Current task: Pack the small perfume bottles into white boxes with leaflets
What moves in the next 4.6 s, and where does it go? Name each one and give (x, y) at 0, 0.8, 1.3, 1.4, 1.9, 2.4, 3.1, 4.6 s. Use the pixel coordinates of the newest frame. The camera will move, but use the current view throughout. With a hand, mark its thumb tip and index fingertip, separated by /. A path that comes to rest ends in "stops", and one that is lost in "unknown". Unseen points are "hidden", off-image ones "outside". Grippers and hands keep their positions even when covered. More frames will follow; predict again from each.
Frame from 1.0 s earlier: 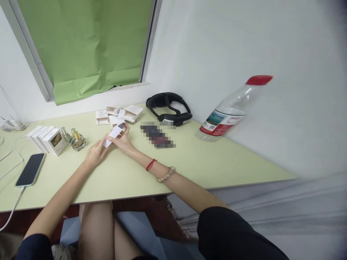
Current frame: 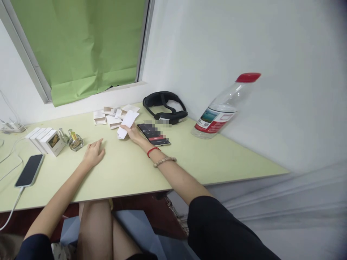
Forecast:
white folded paper insert: (127, 123) (123, 127) (111, 138) (111, 139) (120, 127) (119, 128) (117, 130) (119, 125)
white perfume box with yellow picture: (130, 110) (115, 119) (94, 136) (94, 136) (98, 132) (99, 132) (99, 131) (98, 134)
left hand: (103, 150)/(103, 140) (102, 147)/(99, 136) (102, 149)/(88, 130) (101, 149)/(92, 132) (98, 143)/(98, 132) (93, 140)/(91, 133) (96, 142)/(92, 134) (96, 146)/(102, 135)
right hand: (120, 125)/(121, 122) (115, 129)/(110, 126) (109, 137)/(101, 138) (109, 138)/(101, 139) (113, 127)/(110, 128) (115, 126)/(110, 130) (124, 118)/(107, 127) (110, 127)/(111, 127)

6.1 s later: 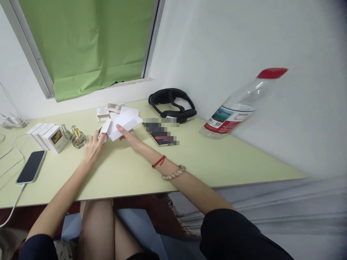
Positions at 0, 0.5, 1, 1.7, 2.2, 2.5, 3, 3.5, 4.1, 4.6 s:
white folded paper insert: (124, 124) (126, 121) (109, 122) (106, 126) (109, 125) hidden hidden hidden hidden hidden
white perfume box with yellow picture: (104, 130) (107, 136) (111, 140) (108, 141) (109, 134) (109, 132) (109, 132) (131, 124) (113, 132) (101, 137)
glass perfume bottle with gold cap: (79, 138) (79, 138) (79, 138) (79, 138) (79, 138) (77, 135) (89, 138) (90, 139) (91, 134) (92, 140)
left hand: (101, 142)/(104, 134) (108, 145)/(111, 139) (107, 141)/(98, 130) (101, 138)/(99, 132) (90, 135)/(87, 127) (82, 138)/(75, 130) (92, 136)/(86, 134) (87, 133)/(88, 135) (90, 133)/(86, 130) (95, 143)/(91, 134)
right hand: (114, 125)/(116, 127) (113, 125)/(117, 126) (111, 131)/(117, 119) (109, 136)/(109, 129) (108, 138)/(116, 118) (108, 141)/(113, 122) (110, 133)/(113, 122) (129, 116)/(112, 123) (117, 125)/(116, 124) (104, 141)/(101, 134)

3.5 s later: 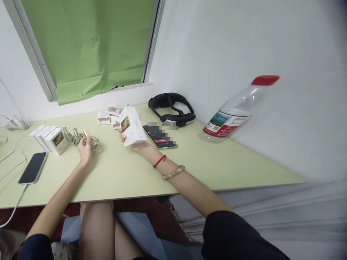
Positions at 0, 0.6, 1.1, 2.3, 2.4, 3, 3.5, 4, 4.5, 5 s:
white perfume box with yellow picture: (131, 127) (113, 135) (102, 140) stops
glass perfume bottle with gold cap: (92, 142) (93, 137) (93, 142) (102, 137) (101, 138) (99, 138) (100, 137) (101, 135) hidden hidden
left hand: (89, 135)/(90, 137) (92, 136)/(88, 133) (96, 145)/(93, 136) (103, 139)/(99, 134) (102, 139)/(98, 135) (100, 139)/(98, 137) (99, 138)/(96, 136) (94, 136)/(92, 129) (96, 136)/(99, 134) (96, 137)/(100, 134)
right hand: (129, 120)/(113, 126) (117, 128)/(117, 127) (105, 143)/(102, 137) (105, 147)/(103, 132) (106, 146)/(101, 135) (105, 144)/(100, 136) (106, 141)/(105, 135) (110, 137)/(111, 134) (110, 138)/(109, 129) (110, 138)/(105, 131)

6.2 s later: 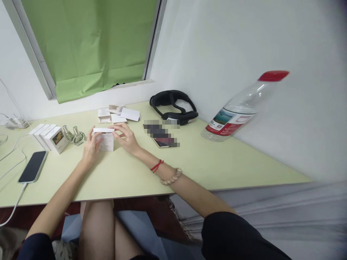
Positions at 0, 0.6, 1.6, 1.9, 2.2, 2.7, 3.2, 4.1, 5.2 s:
left hand: (100, 140)/(101, 134) (104, 140)/(101, 135) (102, 139)/(101, 131) (104, 139)/(102, 132) (100, 137)/(103, 135) (98, 135)/(101, 133) (103, 140)/(98, 134) (105, 141)/(106, 139) (113, 153)/(97, 128)
right hand: (112, 132)/(106, 128) (112, 132)/(105, 131) (113, 130)/(105, 131) (111, 130)/(107, 132) (112, 129)/(102, 135) (111, 131)/(104, 135) (109, 133)/(106, 134) (111, 133)/(104, 136) (103, 148)/(98, 131)

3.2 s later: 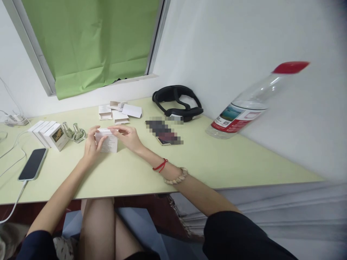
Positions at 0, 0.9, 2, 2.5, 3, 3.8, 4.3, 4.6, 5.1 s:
white perfume box with yellow picture: (107, 141) (109, 142) (104, 140) (102, 137) (63, 147) (61, 134) (60, 132) (61, 132) (64, 133)
left hand: (104, 137)/(99, 131) (106, 138)/(106, 136) (114, 150)/(97, 125) (106, 146)/(101, 137) (68, 154)/(53, 146) (68, 140)/(51, 130) (67, 138)/(49, 129) (63, 127)/(55, 116) (71, 122)/(70, 121)
right hand: (110, 130)/(107, 131) (112, 130)/(105, 133) (104, 145)/(99, 128) (103, 149)/(102, 134) (104, 153)/(101, 140) (111, 140)/(111, 133) (124, 130)/(125, 126) (124, 129)/(125, 125) (122, 128)/(123, 123)

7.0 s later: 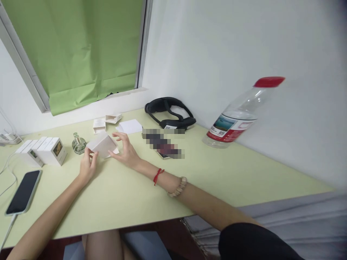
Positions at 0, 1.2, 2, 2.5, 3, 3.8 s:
white folded paper insert: (102, 144) (110, 135) (121, 129) (115, 139) (113, 141) (113, 141)
white perfume box with green picture: (99, 125) (99, 124) (110, 155) (108, 157) (97, 153) (97, 164)
left hand: (96, 152)/(95, 148) (111, 142)/(110, 135) (108, 167)/(105, 172) (108, 169)/(101, 148) (96, 163)/(86, 146) (101, 168)/(101, 159)
right hand: (109, 150)/(109, 135) (119, 141)/(112, 133) (131, 137)/(122, 124) (119, 141)/(116, 133) (105, 160)/(97, 146) (104, 167)/(101, 164)

